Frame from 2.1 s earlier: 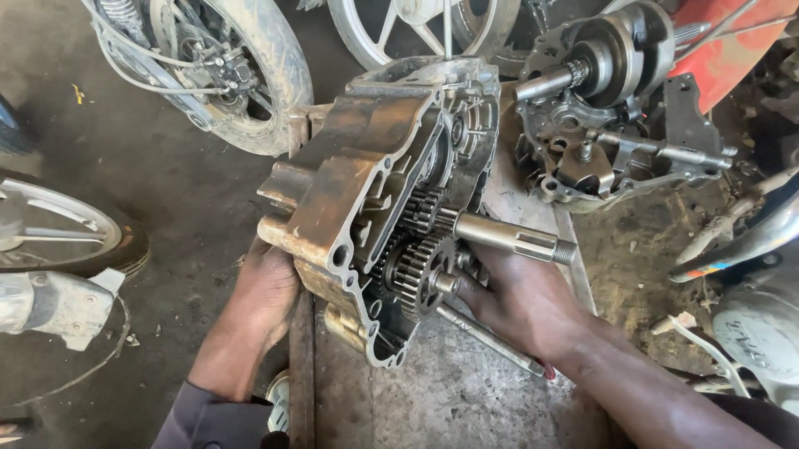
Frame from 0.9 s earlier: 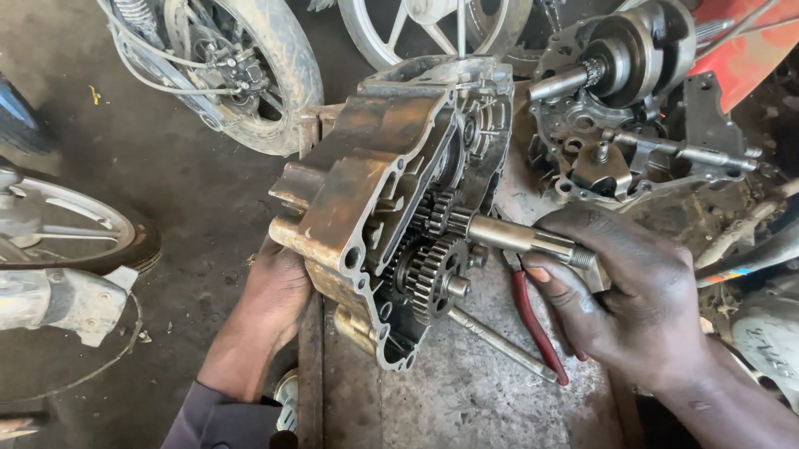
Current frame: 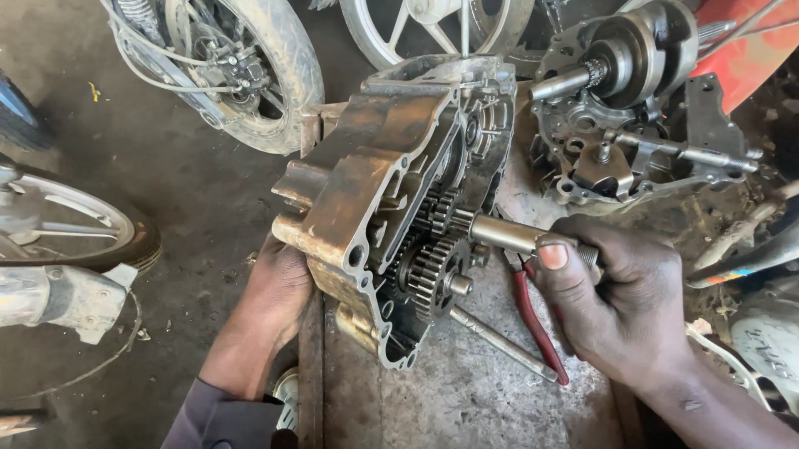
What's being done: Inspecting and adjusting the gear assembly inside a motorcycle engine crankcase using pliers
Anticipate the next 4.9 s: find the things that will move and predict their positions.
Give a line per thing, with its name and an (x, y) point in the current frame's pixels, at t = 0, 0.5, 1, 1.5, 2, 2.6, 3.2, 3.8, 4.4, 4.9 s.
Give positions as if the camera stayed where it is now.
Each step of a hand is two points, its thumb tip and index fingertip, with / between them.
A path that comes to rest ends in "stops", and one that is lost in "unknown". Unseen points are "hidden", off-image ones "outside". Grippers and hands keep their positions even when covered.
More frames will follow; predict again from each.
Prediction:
right hand: (544, 246)/(564, 292) (553, 244)/(538, 284) (537, 257)/(534, 245) (475, 292)/(475, 239) (459, 281)/(478, 265) (533, 288)/(519, 256) (534, 265)/(537, 237) (525, 265)/(535, 221) (525, 269)/(532, 223) (545, 224)/(549, 305)

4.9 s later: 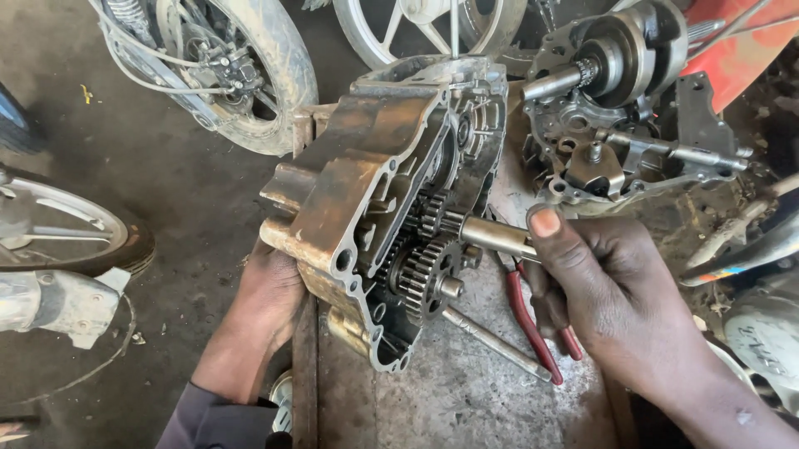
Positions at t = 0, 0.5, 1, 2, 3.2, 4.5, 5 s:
left hand: (322, 212)/(311, 208) (324, 211)/(313, 207) (325, 211)/(314, 208) (327, 211)/(317, 205) (326, 222)/(318, 214) (308, 226)/(304, 216) (313, 228)/(310, 216)
right hand: (537, 224)/(543, 304) (524, 249)/(540, 264) (498, 271)/(510, 215) (451, 286)/(461, 270) (449, 293)/(467, 283) (527, 257)/(526, 236) (520, 263)/(520, 235)

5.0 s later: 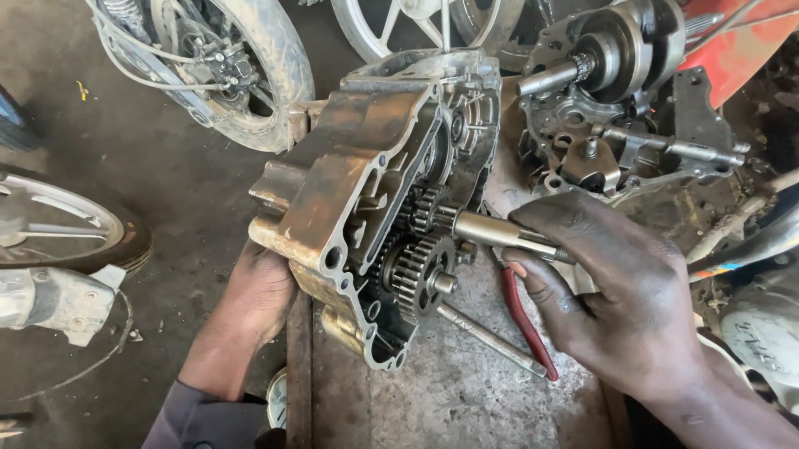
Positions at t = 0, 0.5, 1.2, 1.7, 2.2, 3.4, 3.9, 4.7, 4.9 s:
left hand: (305, 223)/(302, 212) (306, 224)/(306, 211) (313, 225)/(316, 210) (314, 229)/(319, 214) (291, 238)/(299, 221) (296, 235)/(307, 220) (293, 241)/(306, 226) stops
right hand: (511, 258)/(510, 229) (517, 239)/(542, 286) (461, 297)/(466, 266) (462, 293)/(470, 276) (453, 293)/(464, 275) (461, 293)/(464, 269) (453, 293)/(463, 275) (461, 295)/(468, 274) (458, 293)/(468, 282)

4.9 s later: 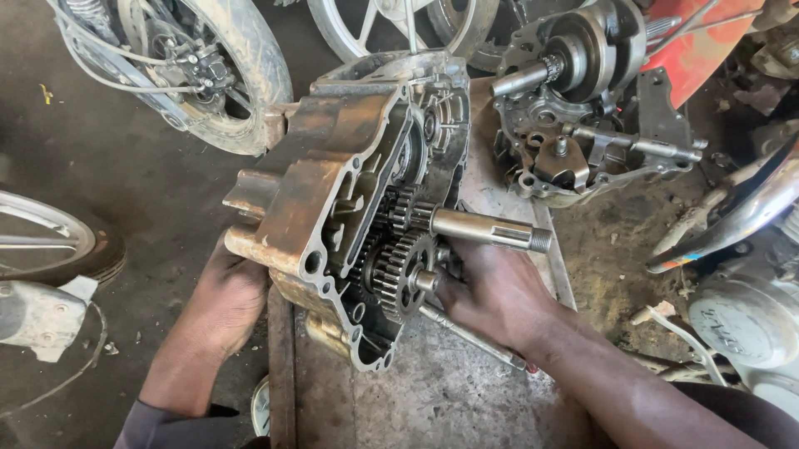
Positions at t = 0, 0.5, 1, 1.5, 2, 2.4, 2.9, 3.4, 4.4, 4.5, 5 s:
bronze-stained crankcase half with gears and shafts: (362, 210) (361, 209) (359, 205) (338, 197) (325, 193) (326, 192) (332, 194) (338, 199) (359, 208) stops
left hand: (274, 240)/(289, 228) (274, 238)/(290, 226) (190, 186)/(276, 175) (154, 168)/(252, 159) (151, 155)/(253, 156) (152, 159)/(249, 159) (149, 151)/(256, 151) (155, 139)/(260, 139) (280, 237)/(300, 211) stops
right hand: (437, 288)/(447, 277) (428, 284)/(436, 250) (426, 280)/(433, 246) (397, 245)/(392, 200) (382, 237)/(375, 185) (382, 238)/(372, 190) (389, 243)/(386, 197) (434, 261)/(447, 202) (478, 249)/(503, 267) (479, 256)/(498, 249) (478, 263)/(497, 279)

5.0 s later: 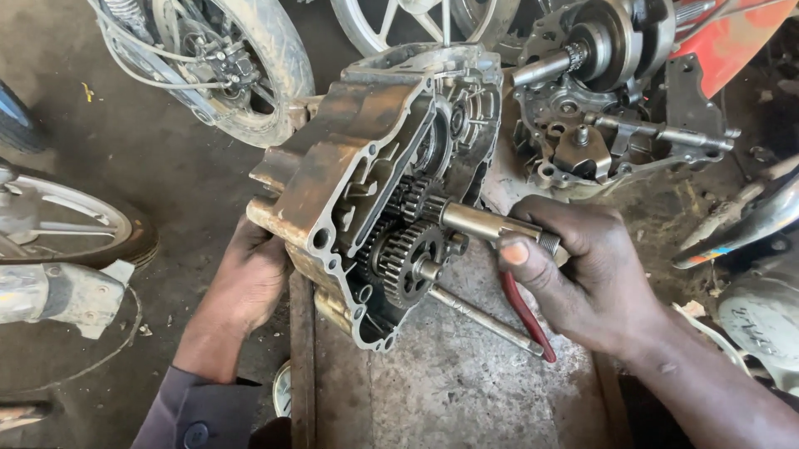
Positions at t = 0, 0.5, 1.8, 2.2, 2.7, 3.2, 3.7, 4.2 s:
bronze-stained crankcase half with gears and shafts: (383, 197) (383, 198) (378, 198) (376, 194) (350, 185) (347, 189) (340, 195) (339, 182)
left hand: (311, 223)/(322, 201) (311, 232)/(322, 207) (319, 220)/(328, 201) (215, 178)/(286, 157) (227, 183)/(266, 145) (195, 156)/(267, 127) (153, 148)/(258, 108) (217, 147)/(274, 121)
right hand: (502, 251)/(520, 268) (447, 275)/(458, 252) (435, 277)/(448, 269) (442, 266)/(445, 252) (400, 234)/(396, 175) (414, 224)/(394, 167) (408, 218)/(384, 160) (416, 175)/(393, 130)

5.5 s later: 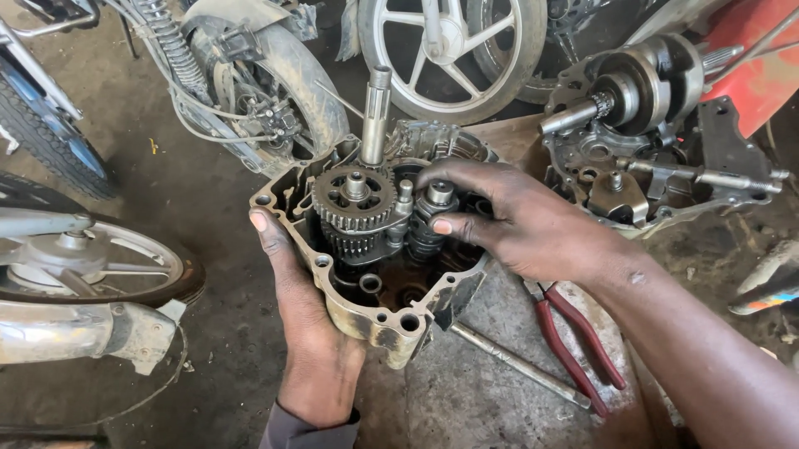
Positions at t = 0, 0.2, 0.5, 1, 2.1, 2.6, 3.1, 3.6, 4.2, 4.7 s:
bronze-stained crankcase half with gears and shafts: (377, 237) (374, 235) (375, 235) (386, 238) (383, 239) (413, 255) (410, 256) (405, 257) stops
left hand: (260, 219)/(325, 162) (254, 218)/(323, 162) (254, 218)/(324, 165) (269, 217)/(306, 193) (247, 253)/(309, 205) (352, 305)/(350, 282) (334, 294)/(356, 291) (332, 323)/(337, 303) (337, 304)/(335, 295) (339, 292)/(334, 292)
right hand: (447, 228)/(418, 181) (427, 228)/(416, 182) (421, 228)/(416, 186) (441, 251)/(435, 204) (452, 291)/(457, 242) (496, 315)/(502, 259) (491, 318)/(508, 288) (491, 323)/(498, 277) (495, 324)/(501, 266) (486, 325)/(487, 274)

